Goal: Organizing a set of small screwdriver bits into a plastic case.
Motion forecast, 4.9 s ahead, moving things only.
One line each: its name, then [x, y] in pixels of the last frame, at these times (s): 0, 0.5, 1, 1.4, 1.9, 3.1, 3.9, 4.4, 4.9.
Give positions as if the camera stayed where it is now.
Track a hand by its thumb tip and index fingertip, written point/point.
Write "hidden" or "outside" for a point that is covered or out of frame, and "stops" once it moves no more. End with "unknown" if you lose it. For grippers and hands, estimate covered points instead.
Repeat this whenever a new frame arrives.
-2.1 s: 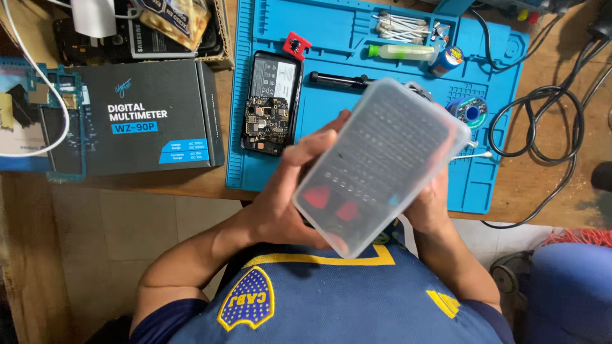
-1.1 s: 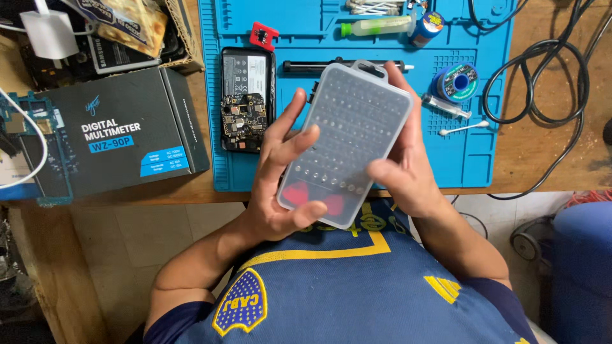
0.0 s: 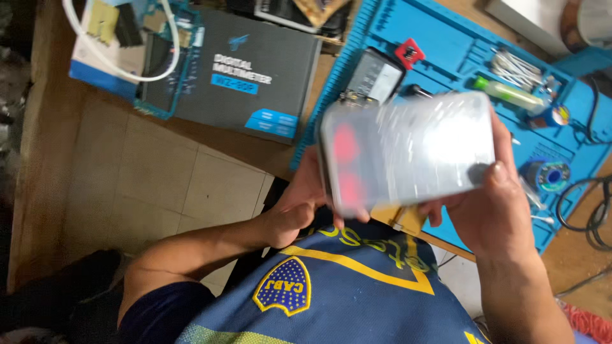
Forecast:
clear plastic screwdriver bit case: [406, 153] [273, 86] [262, 70] [255, 72] stops
green square sponge: hidden hidden [430, 154] [430, 154] [430, 154] [454, 180] [454, 169] [432, 139] [433, 195]
clear syringe with teal needle: [531, 195] [531, 195] [531, 195] [531, 195] [531, 195] [510, 189] [456, 197] [448, 202] [476, 182]
left hand: [308, 211]/[340, 156] [329, 231]/[345, 214] [330, 229]/[346, 214] [336, 232]/[351, 214] [417, 208]/[415, 203] [463, 167]/[477, 154] [443, 175]/[453, 162] [430, 140]/[431, 129] [462, 212]/[447, 184]
right hand: [487, 168]/[473, 102] [339, 66]/[324, 24] [311, 42]/[302, 10] [338, 61]/outside [520, 237]/[523, 224] [509, 203]/[530, 195] [456, 209]/[455, 204] [446, 214]/[449, 210] [460, 194]/[458, 190]

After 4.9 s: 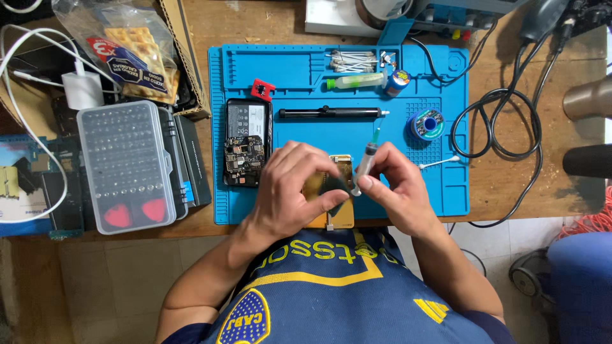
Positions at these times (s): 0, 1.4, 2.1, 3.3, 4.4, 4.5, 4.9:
green square sponge: [334, 190] [343, 192] [342, 190] [347, 184] [343, 189] [342, 183] [342, 182]
clear syringe with teal needle: [366, 162] outside hidden hidden hidden hidden hidden
yellowish flux tube with green cap: [357, 81] [357, 81] [357, 81] [321, 41] outside [198, 29] [198, 29]
left hand: [347, 196]/[337, 177] [344, 200]/[339, 198] [342, 204]/[338, 204] [357, 206]/[353, 207] [355, 214]/[351, 210] stops
right hand: [357, 178]/[358, 175] outside outside [317, 41]/[325, 26] outside outside [209, 62]/[212, 41]

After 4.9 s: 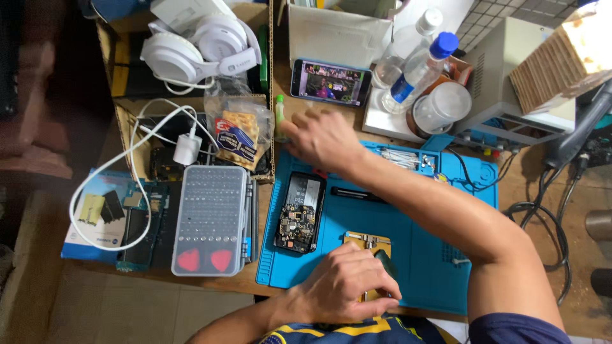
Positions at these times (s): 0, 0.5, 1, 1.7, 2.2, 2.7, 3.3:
yellowish flux tube with green cap: [279, 118] [303, 142] [346, 167] [370, 19] [381, 10] hidden hidden
left hand: [399, 298]/[396, 297] [397, 299]/[393, 298] [400, 302]/[397, 299] [393, 292]/[382, 294] [395, 300]/[395, 295] [399, 296]/[393, 295] [389, 299]/[372, 297]
right hand: [283, 143]/[289, 128] [304, 161]/[299, 140] [363, 189]/[367, 181] [376, 44]/[389, 46] [370, 56]/[366, 42] [358, 91]/[361, 84] [428, 259]/[427, 249]

